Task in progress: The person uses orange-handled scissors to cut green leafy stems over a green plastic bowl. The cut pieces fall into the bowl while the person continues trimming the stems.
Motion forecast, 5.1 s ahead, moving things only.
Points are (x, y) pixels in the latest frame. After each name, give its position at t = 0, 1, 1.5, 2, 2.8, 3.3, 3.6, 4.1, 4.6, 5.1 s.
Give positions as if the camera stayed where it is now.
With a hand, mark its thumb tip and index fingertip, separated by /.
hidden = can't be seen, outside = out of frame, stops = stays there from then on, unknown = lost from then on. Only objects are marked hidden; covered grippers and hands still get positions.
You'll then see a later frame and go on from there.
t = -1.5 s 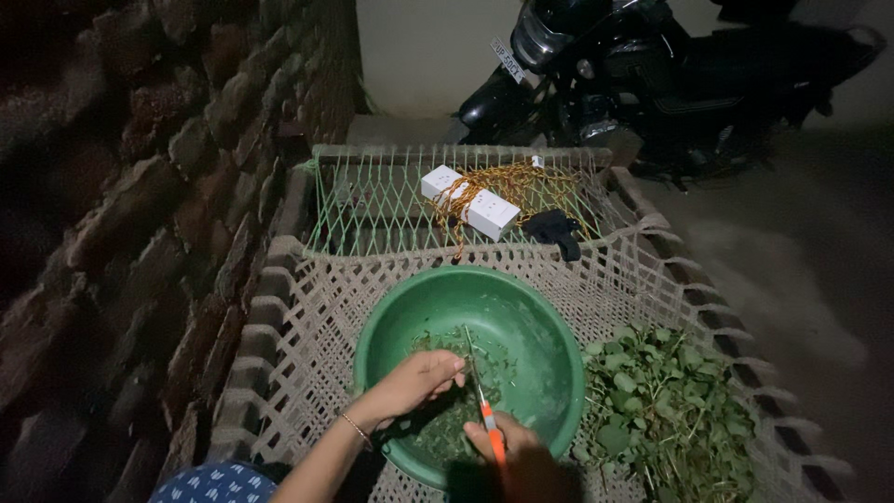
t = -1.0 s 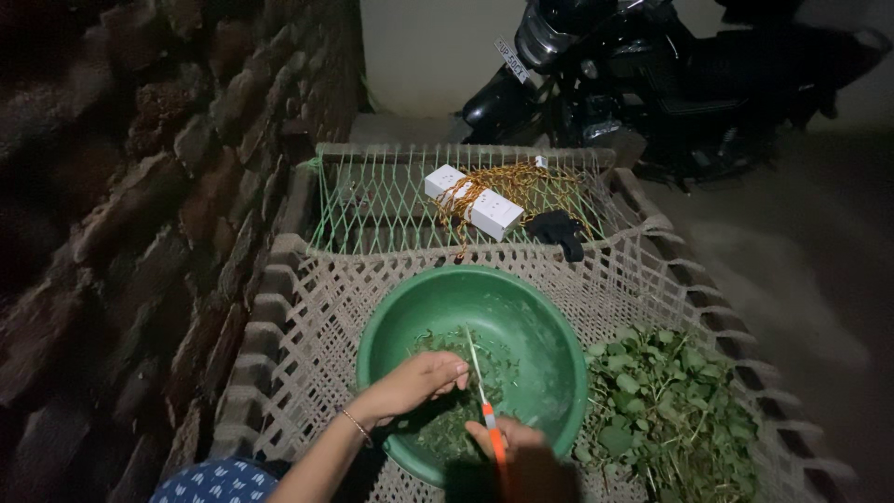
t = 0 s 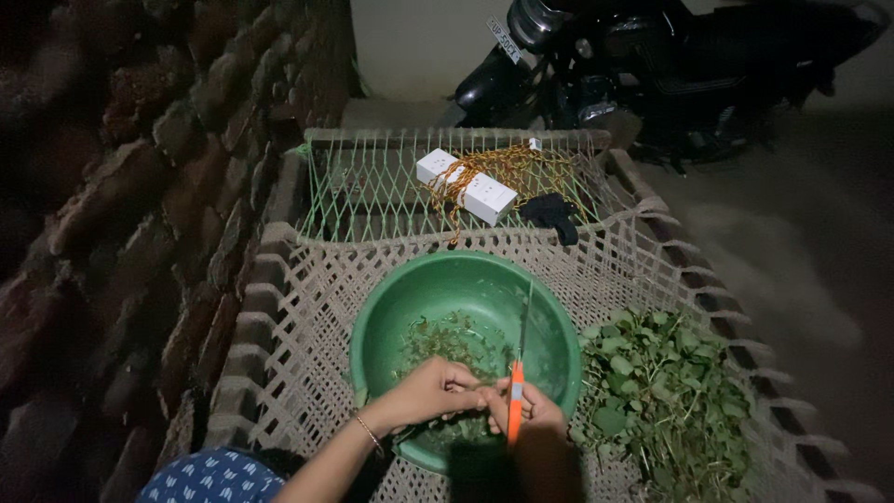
orange-handled scissors: (517, 370) (498, 384) (477, 396) stops
small bunch of leafy stems: (436, 416) (421, 395) (411, 380) (416, 380) (410, 388) stops
left hand: (482, 401)/(485, 402) (462, 359)/(470, 353) (445, 343)/(448, 338) (445, 345)/(451, 339) (448, 346)/(450, 345) (439, 340)/(446, 340) (437, 337)/(447, 340) (439, 341)/(448, 337) (436, 336)/(444, 334) (440, 343)/(446, 336)
right hand: (489, 397)/(492, 387) (481, 404)/(481, 409) (467, 435)/(455, 420) (471, 418)/(485, 427) (464, 419)/(484, 424) (469, 418)/(486, 432) (463, 426)/(485, 416) (464, 421)/(482, 398) (459, 423)/(482, 389) (470, 423)/(485, 398)

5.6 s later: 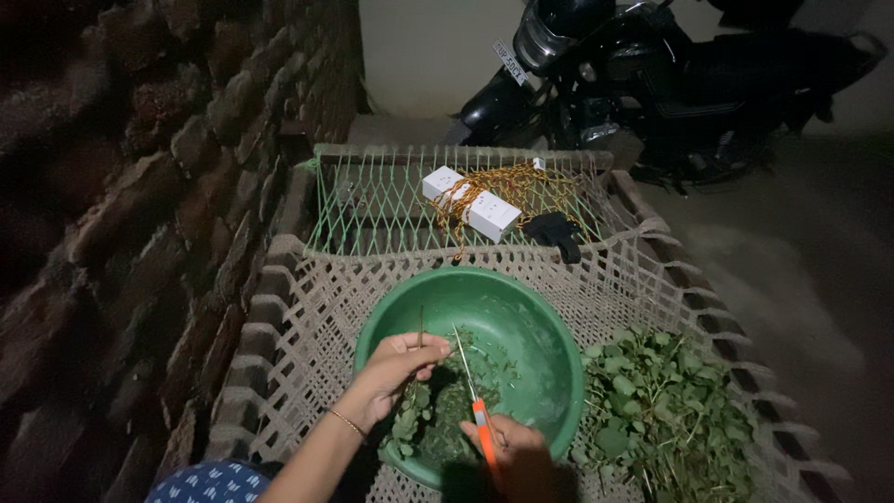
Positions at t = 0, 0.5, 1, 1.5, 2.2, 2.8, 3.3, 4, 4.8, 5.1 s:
small bunch of leafy stems: (412, 400) (413, 405) (412, 407) (412, 406) (417, 401) (419, 405) (421, 407) (437, 392) (429, 403) (429, 402)
left hand: (443, 352)/(448, 348) (445, 354)/(448, 350) (451, 362)/(448, 357) (452, 361)/(446, 349) (450, 357)/(453, 352) (447, 352)/(450, 349) (453, 360)/(457, 359) (435, 333)/(459, 337) (442, 343)/(448, 356) (445, 356)/(450, 356)
right hand: (469, 431)/(487, 437) (470, 429)/(476, 434) (463, 438)/(485, 404) (468, 431)/(486, 439) (462, 441)/(482, 437) (463, 440)/(478, 425) (470, 430)/(491, 438) (483, 433)/(481, 415) (473, 430)/(486, 416) (469, 438)/(484, 424)

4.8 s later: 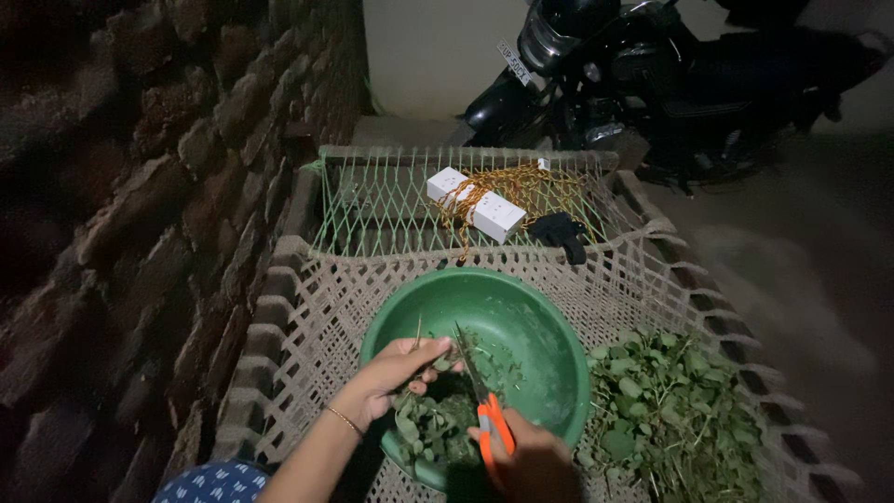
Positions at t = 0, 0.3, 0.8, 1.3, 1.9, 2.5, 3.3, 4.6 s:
left hand: (447, 343)/(452, 356) (449, 356)/(454, 356) (450, 354)/(454, 356) (455, 354)/(461, 347) (453, 351)/(464, 354) (452, 353)/(462, 356) (453, 355)/(470, 349) (454, 361)/(461, 363)

